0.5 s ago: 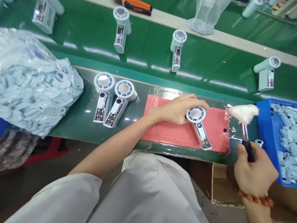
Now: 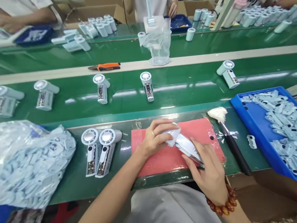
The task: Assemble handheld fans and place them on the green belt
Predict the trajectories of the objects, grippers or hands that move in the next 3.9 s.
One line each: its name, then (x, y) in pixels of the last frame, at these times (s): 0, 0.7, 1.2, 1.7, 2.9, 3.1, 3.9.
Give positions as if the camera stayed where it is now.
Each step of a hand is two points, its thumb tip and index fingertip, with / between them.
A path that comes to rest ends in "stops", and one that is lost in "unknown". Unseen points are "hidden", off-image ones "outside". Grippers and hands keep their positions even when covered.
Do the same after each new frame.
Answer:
light blue handheld fan: (183, 146) (181, 78) (191, 80) stops
light blue handheld fan: (148, 86) (149, 85) (164, 101) (187, 147) (187, 149) (187, 148) (188, 161)
small light blue cover plate with black circle: hidden hidden hidden (286, 135) (189, 149) (189, 149) hidden
left hand: (176, 138)/(172, 139) (144, 91)/(153, 82) (167, 103)/(167, 98) (182, 148)/(189, 137) (187, 151)/(185, 144) (185, 149)/(184, 144) (186, 167)/(185, 151)
right hand: (186, 155)/(189, 140) (177, 91)/(183, 90) (292, 113)/(287, 120) (288, 133)/(280, 132) (194, 151)/(191, 152) (192, 150)/(191, 152) (189, 169)/(188, 157)

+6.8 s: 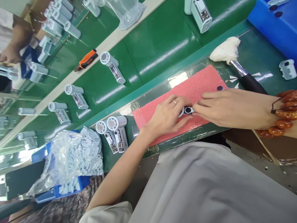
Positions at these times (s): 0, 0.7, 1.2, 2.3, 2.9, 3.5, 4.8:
light blue handheld fan: (188, 110) (185, 110) (185, 111) (191, 118) (190, 114) (189, 114) (184, 105)
small light blue cover plate with black circle: (190, 110) (185, 110) (188, 111) (192, 121) hidden hidden (189, 113)
left hand: (192, 115)/(191, 107) (189, 113)/(190, 108) (191, 112)/(192, 108) (193, 127)/(186, 110) (188, 122)/(184, 108) (191, 122)/(186, 108) (189, 108)/(168, 79)
right hand: (206, 109)/(209, 117) (211, 110)/(209, 119) (193, 112)/(207, 112) (194, 124)/(189, 111) (192, 118)/(188, 110) (190, 121)/(187, 108) (194, 120)/(189, 109)

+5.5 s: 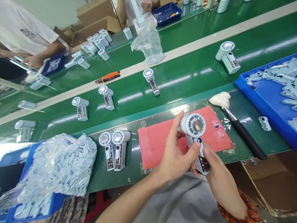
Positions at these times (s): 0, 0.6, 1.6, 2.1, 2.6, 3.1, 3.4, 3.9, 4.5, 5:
light blue handheld fan: (197, 140) (188, 70) (196, 64) stops
light blue handheld fan: (151, 81) (151, 77) (185, 137) (188, 136) (179, 139) (177, 135) stops
small light blue cover plate with black circle: (200, 147) (190, 72) (198, 66) stops
small light blue cover plate with black circle: hidden hidden hidden (211, 135) (193, 139) (177, 148) (179, 152) (181, 151) (183, 149) (183, 148)
left hand: (200, 144)/(181, 113) (156, 78)/(161, 76) (179, 139)/(190, 129) (204, 140)/(204, 134) (183, 140)/(188, 134) (177, 144)/(183, 137) (181, 149)/(186, 137) (186, 146)/(190, 136) (185, 144)/(193, 135) (182, 139)/(190, 130)
right hand: (202, 149)/(192, 146) (187, 90)/(194, 91) (283, 89)/(290, 96) (210, 139)/(210, 136) (195, 142)/(190, 139) (192, 149)/(188, 148) (190, 146)/(184, 148) (191, 146)/(186, 148) (193, 147)/(192, 153) (189, 138)/(189, 147)

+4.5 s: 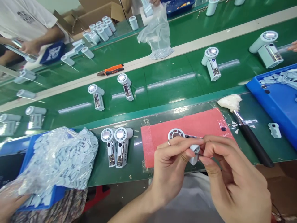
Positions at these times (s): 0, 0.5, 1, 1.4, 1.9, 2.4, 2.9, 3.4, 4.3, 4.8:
light blue handheld fan: (184, 136) (184, 136) (184, 136) (184, 136) (184, 136) (184, 136) (184, 136) (187, 138) (192, 146) (194, 153)
small light blue cover plate with black circle: (194, 154) (195, 153) (193, 154) (192, 155) (187, 156) (192, 155) (198, 151) (193, 140) (195, 149) hidden
left hand: (198, 149)/(207, 141) (194, 144)/(201, 135) (195, 144)/(201, 136) (194, 145)/(200, 140) (192, 145)/(201, 152) (196, 146)/(201, 145) (201, 155)/(200, 147) (186, 142)/(188, 132) (187, 151)/(189, 146) (192, 159)/(189, 143)
right hand: (206, 153)/(204, 160) (202, 144)/(202, 153) (202, 146)/(202, 154) (199, 148)/(202, 156) (195, 147)/(186, 146) (193, 150)/(188, 144) (199, 155)/(198, 145) (196, 142)/(193, 141) (192, 153)/(191, 141) (195, 159)/(197, 152)

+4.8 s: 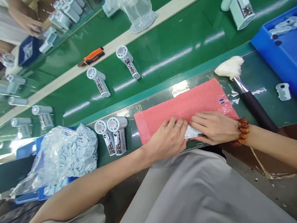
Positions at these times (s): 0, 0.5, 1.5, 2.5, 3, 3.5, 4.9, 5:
mallet with white padded head and black grip: (245, 93) (245, 93) (245, 93) (245, 93) (245, 93) (252, 92) (216, 129) (214, 130)
light blue handheld fan: (190, 131) (190, 131) (192, 130) (195, 130) (191, 127) (184, 115) (174, 117) (174, 117)
small light blue cover plate with black circle: hidden hidden hidden hidden (188, 132) (189, 114) (178, 117) (178, 116)
left hand: (187, 138)/(184, 122) (188, 138)/(185, 122) (188, 138)/(188, 121) (193, 135)/(186, 124) (184, 134)/(189, 121) (183, 120)/(177, 108) (167, 119)/(177, 102) (167, 119)/(177, 103)
right hand: (190, 137)/(193, 130) (189, 138)/(193, 129) (195, 137)/(192, 121) (197, 136)/(192, 125) (225, 113)/(222, 99) (256, 107)/(257, 108) (238, 150)/(240, 129) (226, 147)/(227, 132)

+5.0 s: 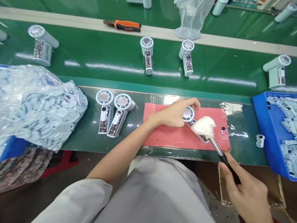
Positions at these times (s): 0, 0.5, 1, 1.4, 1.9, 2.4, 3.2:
mallet with white padded head and black grip: (217, 147) (243, 127) (253, 132) (246, 129) (228, 148) (228, 149) (251, 134)
light blue handheld fan: (193, 123) (188, 133) (187, 134) (198, 126) (198, 124) (198, 125) (194, 134)
small light blue cover plate with black circle: (194, 124) (186, 137) (194, 132) (200, 128) (200, 127) (200, 128) (195, 136)
left hand: (181, 121)/(199, 112) (181, 132)/(183, 133) (183, 140)/(194, 130) (190, 127)/(198, 114) (190, 125)/(204, 113) (188, 124)/(204, 112) (185, 128)/(194, 129)
right hand: (221, 165)/(220, 154) (240, 137)/(245, 136) (187, 143)/(191, 130) (239, 137)/(248, 134) (229, 169)/(232, 151) (227, 173)/(230, 155) (246, 149)/(251, 141)

